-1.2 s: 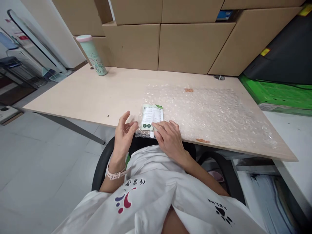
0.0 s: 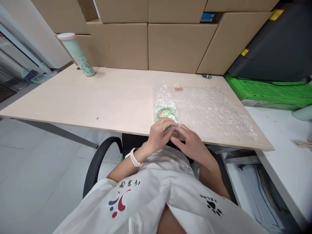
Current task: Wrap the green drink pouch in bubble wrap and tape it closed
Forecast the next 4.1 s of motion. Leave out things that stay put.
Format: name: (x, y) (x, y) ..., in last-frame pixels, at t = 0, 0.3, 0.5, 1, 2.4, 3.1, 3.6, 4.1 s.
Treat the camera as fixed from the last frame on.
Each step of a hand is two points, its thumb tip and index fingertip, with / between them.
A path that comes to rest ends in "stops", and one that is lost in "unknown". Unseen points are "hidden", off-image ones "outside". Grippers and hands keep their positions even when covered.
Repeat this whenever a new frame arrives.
green and white drink pouch: (166, 116) (166, 115) (166, 115) (166, 114) (162, 112) (174, 112) (173, 114) (174, 109)
clear bubble wrap sheet: (201, 112) (202, 112) (202, 112) (202, 112) (190, 107) (193, 108) (194, 107) (189, 108)
left hand: (173, 127)/(178, 127) (172, 130)/(179, 134) (172, 131)/(179, 136) (172, 129)/(176, 133) (167, 131)/(161, 115) (184, 131)/(182, 126) (170, 123)/(164, 110) (175, 129)/(172, 109)
right hand: (173, 136)/(170, 134) (186, 125)/(181, 125) (181, 121)/(179, 118) (177, 121)/(175, 117) (165, 123)/(161, 125) (194, 133)/(192, 137) (180, 124)/(174, 122) (175, 133)/(168, 125)

